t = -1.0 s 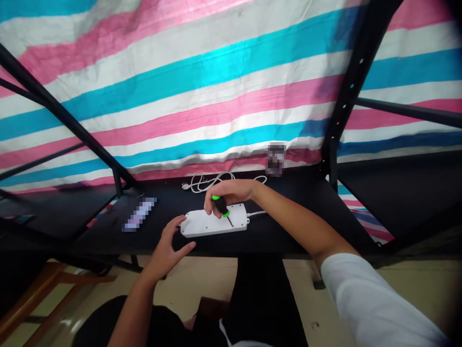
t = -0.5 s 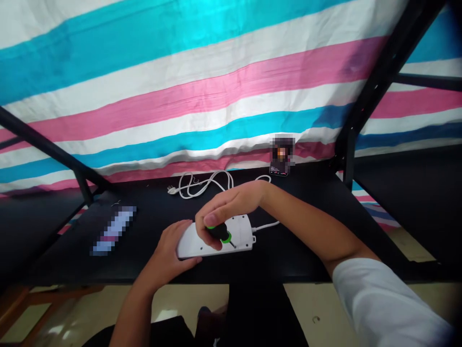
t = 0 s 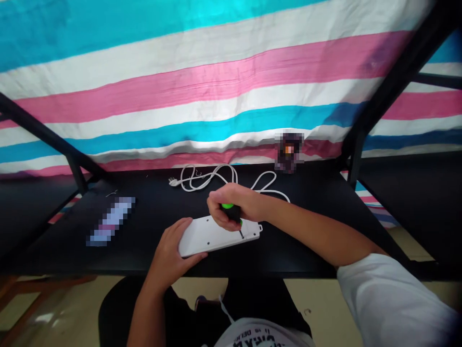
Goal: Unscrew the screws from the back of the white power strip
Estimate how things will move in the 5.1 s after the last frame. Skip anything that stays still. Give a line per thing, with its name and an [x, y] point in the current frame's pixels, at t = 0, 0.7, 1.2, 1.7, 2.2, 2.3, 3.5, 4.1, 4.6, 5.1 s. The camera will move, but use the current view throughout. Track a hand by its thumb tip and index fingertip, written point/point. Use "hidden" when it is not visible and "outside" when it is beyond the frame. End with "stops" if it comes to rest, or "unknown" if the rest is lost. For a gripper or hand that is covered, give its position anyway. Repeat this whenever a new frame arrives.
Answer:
green and black screwdriver: [234, 217] [229, 218] [241, 188] [237, 191] [233, 191] [231, 189] [234, 194] [224, 202] [215, 204] [215, 201]
white power strip: [218, 234] [219, 231] [221, 236] [219, 236] [219, 235] [219, 235] [222, 235] [242, 232] [242, 231] [236, 236]
left hand: [203, 250]/[192, 220] [206, 251]/[193, 221] [206, 258]/[195, 225] [206, 258]/[195, 225] [206, 257]/[195, 225] [206, 256]/[195, 225] [208, 254]/[197, 224] [231, 255]/[217, 223] [230, 255]/[217, 223] [218, 250]/[205, 227]
right hand: [206, 191]/[225, 220] [209, 190]/[234, 219] [235, 143]/[244, 179] [225, 154]/[236, 186] [223, 155]/[228, 183] [221, 157]/[219, 179] [213, 180]/[221, 187] [211, 181]/[216, 188] [215, 184]/[202, 189] [207, 182]/[203, 183]

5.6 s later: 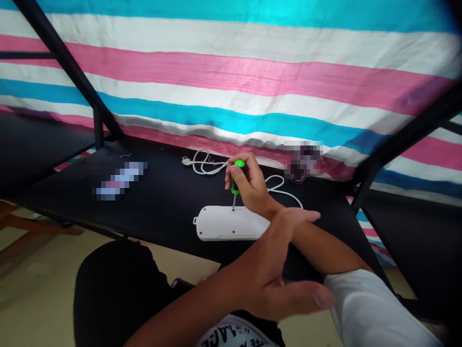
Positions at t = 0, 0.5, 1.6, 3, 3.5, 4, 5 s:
left hand: [349, 317]/[329, 216] [369, 320]/[338, 224] [355, 268]/[323, 214] [227, 235]/[224, 204] stops
right hand: [231, 169]/[231, 163] [233, 167]/[232, 161] [232, 170]/[232, 163] [237, 159]/[231, 169] [236, 161]/[233, 166] [231, 171]/[235, 169] [236, 161]/[226, 171]

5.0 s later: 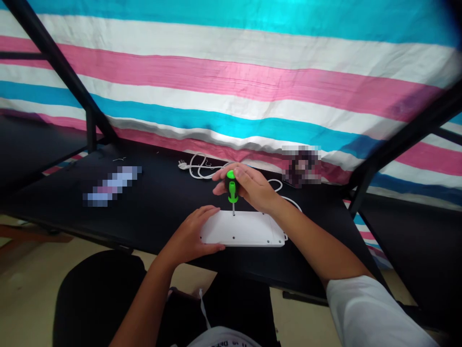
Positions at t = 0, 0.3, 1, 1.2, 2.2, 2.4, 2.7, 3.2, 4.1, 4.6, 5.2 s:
green and black screwdriver: [232, 192] [238, 190] [237, 192] [237, 193] [241, 194] [243, 192] [245, 192] [247, 190] [241, 218] [242, 228] [241, 218]
right hand: [233, 168]/[223, 178] [230, 175]/[237, 168] [237, 166]/[226, 178] [232, 182]/[226, 183] [221, 188]/[224, 190] [223, 179]/[235, 193] [223, 169]/[233, 190] [234, 165]/[244, 182] [232, 205]/[238, 212] [251, 239]/[233, 233] [243, 194]/[233, 214]

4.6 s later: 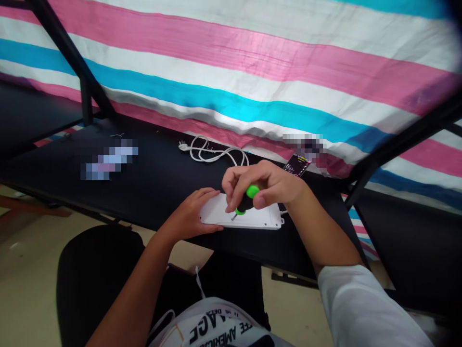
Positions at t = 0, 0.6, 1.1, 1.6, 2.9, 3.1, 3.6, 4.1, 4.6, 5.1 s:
green and black screwdriver: [244, 203] [243, 194] [243, 190] [242, 191] [239, 191] [236, 195] [240, 194] [245, 197] [242, 189] [241, 190]
right hand: [252, 213]/[235, 209] [248, 169]/[235, 191] [241, 189]/[236, 178] [232, 203]/[234, 180] [237, 177]/[230, 192] [241, 205]/[220, 203] [229, 212]/[223, 202] [255, 205]/[238, 219] [233, 185]/[226, 179] [232, 213]/[233, 188]

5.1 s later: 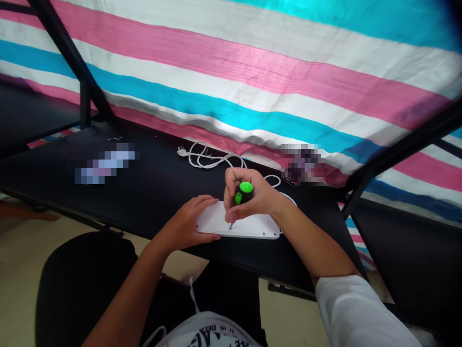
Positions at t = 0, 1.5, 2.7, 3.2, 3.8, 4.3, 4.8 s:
green and black screwdriver: [240, 200] [242, 200] [242, 202] [234, 205] [238, 199] [225, 184] [207, 184]
left hand: [218, 235]/[220, 204] [216, 235]/[219, 203] [210, 238]/[212, 209] unknown
right hand: [231, 225]/[232, 198] [238, 230]/[235, 220] [222, 230]/[232, 222] [210, 244]/[209, 224] [208, 218]/[225, 217] [211, 145]/[227, 176] [189, 153]/[208, 175]

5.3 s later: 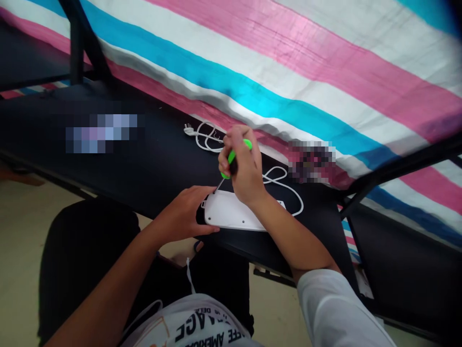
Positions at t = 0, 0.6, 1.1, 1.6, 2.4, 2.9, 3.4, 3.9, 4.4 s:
green and black screwdriver: [230, 168] [217, 163] [219, 163] [215, 170] [216, 169] [218, 168] [217, 168] [226, 168] [231, 162]
left hand: [215, 228]/[218, 190] [215, 226]/[217, 192] [216, 193]/[213, 186] [215, 188]/[218, 191] [216, 189]/[219, 193] [218, 190]/[218, 190] [216, 188]/[220, 190] [218, 190]/[220, 191] [225, 203]/[222, 190]
right hand: [226, 126]/[224, 138] [217, 130]/[202, 137] [222, 129]/[212, 134] [310, 147]/[309, 157] [344, 118]/[329, 127] [218, 167]/[227, 157] [225, 166]/[215, 150] [231, 157]/[212, 139] [229, 137]/[209, 142]

